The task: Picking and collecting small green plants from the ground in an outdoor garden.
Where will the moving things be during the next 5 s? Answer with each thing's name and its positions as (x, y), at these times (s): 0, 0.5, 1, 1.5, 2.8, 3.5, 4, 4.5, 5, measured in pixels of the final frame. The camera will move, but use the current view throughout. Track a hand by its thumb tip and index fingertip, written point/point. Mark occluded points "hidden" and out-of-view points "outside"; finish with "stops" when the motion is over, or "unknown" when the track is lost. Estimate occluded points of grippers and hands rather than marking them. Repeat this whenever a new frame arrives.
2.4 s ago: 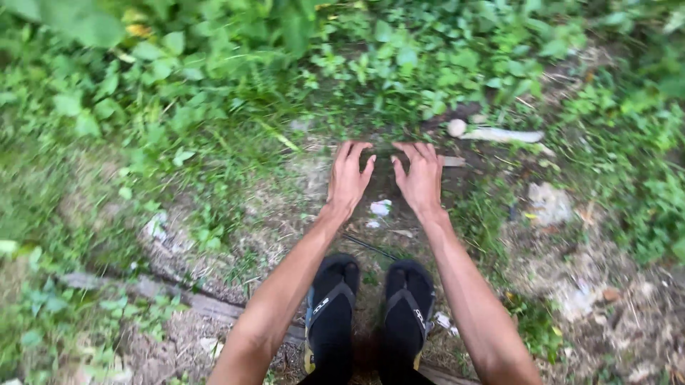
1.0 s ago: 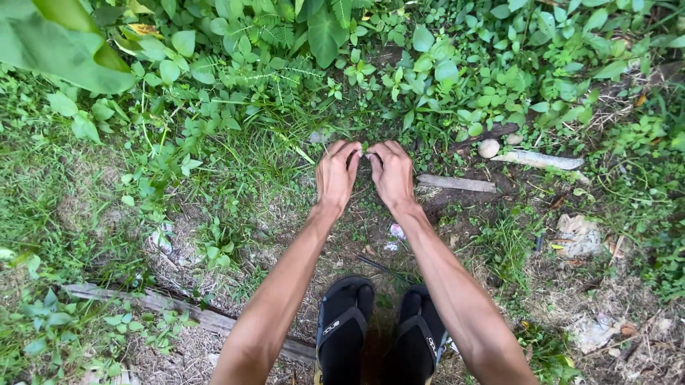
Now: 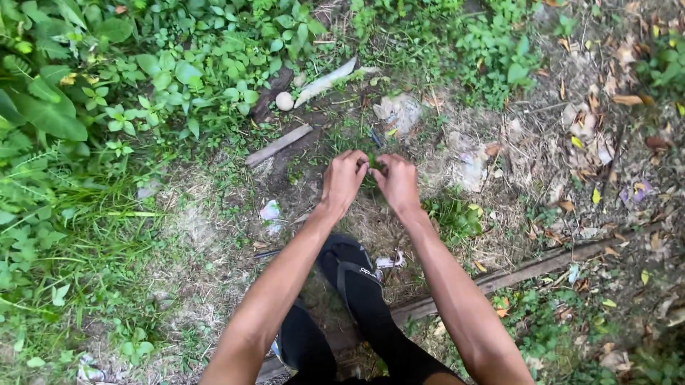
tiny green sprig: hidden hidden hidden (200, 123) (273, 124) (364, 159) hidden hidden hidden
left hand: (363, 166)/(365, 163) (326, 158)/(325, 153) (232, 165)/(227, 157) (204, 139)/(179, 116) (266, 132)/(261, 120) (356, 161)/(357, 155) (313, 159)/(307, 141) (212, 184)/(195, 167) (168, 175)/(152, 155)
right hand: (379, 170)/(375, 162) (352, 159)/(354, 147) (249, 160)/(240, 149) (215, 135)/(203, 109) (281, 129)/(279, 119) (365, 169)/(368, 153) (325, 148)/(321, 134) (238, 159)/(227, 145) (202, 155)/(187, 136)

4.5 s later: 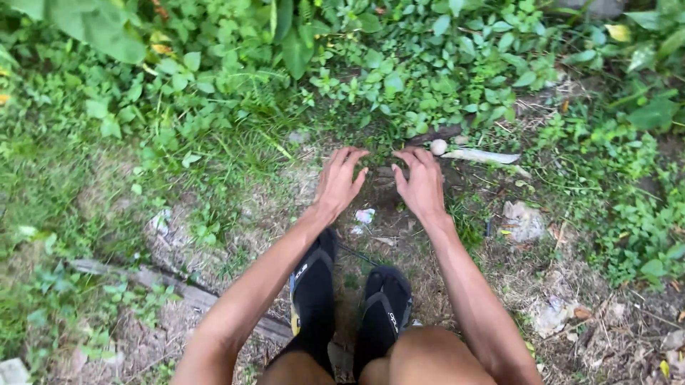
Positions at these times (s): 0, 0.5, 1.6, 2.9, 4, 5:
seedling with narrow pointed leaves: hidden hidden (351, 93) (487, 198) hidden hidden
left hand: (364, 170)/(365, 152) (335, 140)/(335, 120) (345, 100)/(347, 93) (477, 198)/(478, 193) (402, 146)/(403, 126) (396, 131)/(399, 125)
right hand: (396, 168)/(397, 153) (367, 144)/(370, 125) (357, 103)/(356, 94) (482, 208)/(489, 199) (422, 151)/(429, 138) (411, 136)/(410, 133)

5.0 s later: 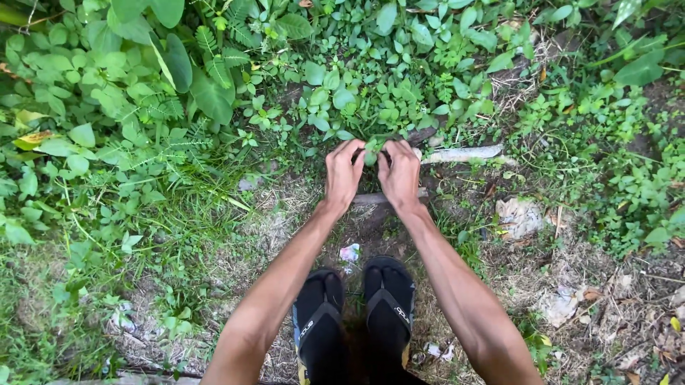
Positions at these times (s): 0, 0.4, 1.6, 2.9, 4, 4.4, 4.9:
seedling with small round leaves: (372, 150) (393, 154) hidden hidden hidden hidden hidden
wispy grass-like weed: hidden hidden hidden (356, 155) (392, 172) (476, 223) hidden
left hand: (363, 154)/(366, 147) (381, 159)/(383, 148) (448, 220)/(449, 208) (345, 158)/(352, 149) (383, 172)/(385, 164) (473, 221)/(475, 215) (467, 243)/(473, 235)
right hand: (382, 155)/(380, 152) (399, 164)/(404, 160) (497, 233)/(503, 233) (372, 156)/(362, 145) (399, 177)/(401, 168) (474, 228)/(481, 218) (490, 261)/(502, 239)

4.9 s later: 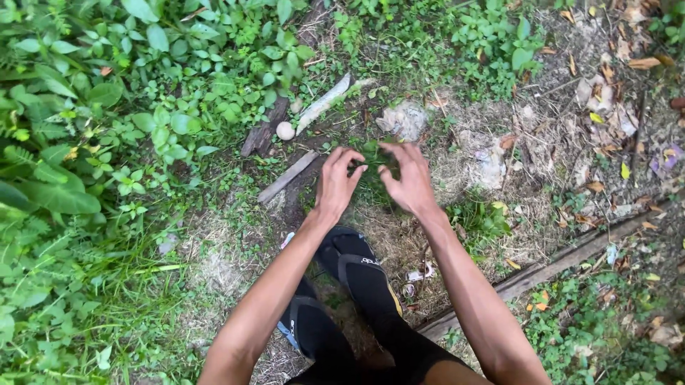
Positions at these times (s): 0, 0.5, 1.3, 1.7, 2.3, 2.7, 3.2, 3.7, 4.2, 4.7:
dark green leafy sprig: hidden hidden (199, 152) (208, 156) (208, 166) (275, 126) (366, 153) hidden hidden hidden
left hand: (363, 169)/(362, 160) (281, 163)/(273, 155) (203, 162)/(196, 157) (203, 166)/(200, 160) (209, 177)/(204, 169) (275, 139)/(270, 137) (358, 168)/(356, 166) (325, 154)/(324, 150) (222, 154)/(203, 151) (211, 151)/(207, 141)
right hand: (384, 171)/(383, 147) (299, 157)/(291, 149) (207, 157)/(202, 149) (224, 155)/(219, 154) (227, 168)/(227, 169) (287, 134)/(292, 133) (373, 169)/(371, 163) (350, 153)/(351, 141) (244, 150)/(236, 135) (235, 142)/(220, 135)

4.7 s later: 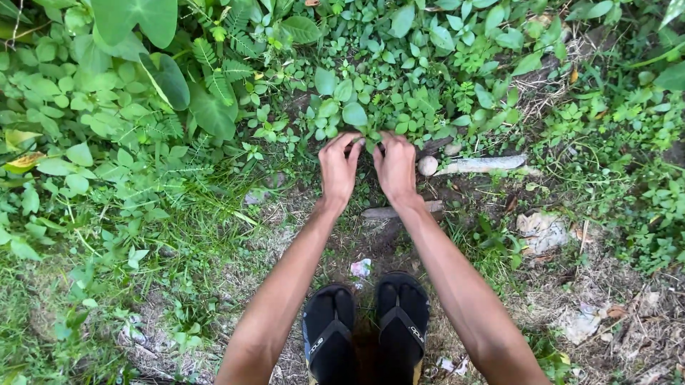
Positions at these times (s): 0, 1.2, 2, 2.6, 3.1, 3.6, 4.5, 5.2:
small fine-leaved weed: (369, 137) (462, 190) (506, 258) hidden hidden hidden hidden hidden
broad-leaved green plant: (339, 99) (339, 99) (339, 99) (339, 99) (339, 99) (329, 110) (345, 133) (510, 206)
left hand: (359, 144)/(362, 133) (451, 200)/(450, 188) (494, 257)/(498, 254) (393, 192)/(393, 188) (321, 166)/(316, 150) (320, 133)/(320, 121) (329, 157)/(332, 146) (496, 231)/(490, 222)
right hand: (382, 147)/(374, 132) (463, 207)/(484, 195) (509, 272)/(512, 264) (413, 205)/(416, 199) (344, 163)/(342, 141) (335, 136)/(337, 123) (350, 157)/(348, 147) (499, 236)/(508, 228)

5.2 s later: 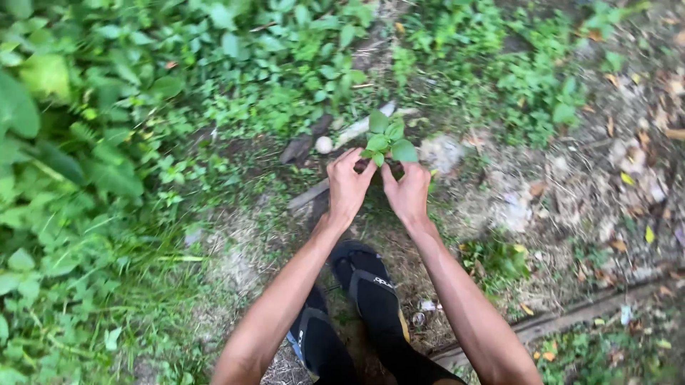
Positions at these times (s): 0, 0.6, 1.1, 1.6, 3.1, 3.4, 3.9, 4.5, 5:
broad-leaved green plant: (386, 139) (423, 173) (425, 159) stops
tiny green sprig: hidden hidden hidden hidden (308, 138) (330, 144) (412, 182) hidden hidden
left hand: (375, 160)/(368, 156) (411, 189)/(415, 179) (356, 156)/(347, 150) (268, 141)/(249, 120) (300, 142)/(298, 134) (324, 149)/(322, 141) (406, 185)/(407, 175) (380, 179)/(372, 154) (266, 144)/(254, 130)
right hand: (385, 165)/(389, 155) (420, 199)/(422, 189) (366, 164)/(369, 159) (288, 140)/(288, 112) (317, 138)/(308, 131) (338, 148)/(333, 139) (419, 190)/(417, 175) (390, 167)/(391, 159) (283, 146)/(278, 126)

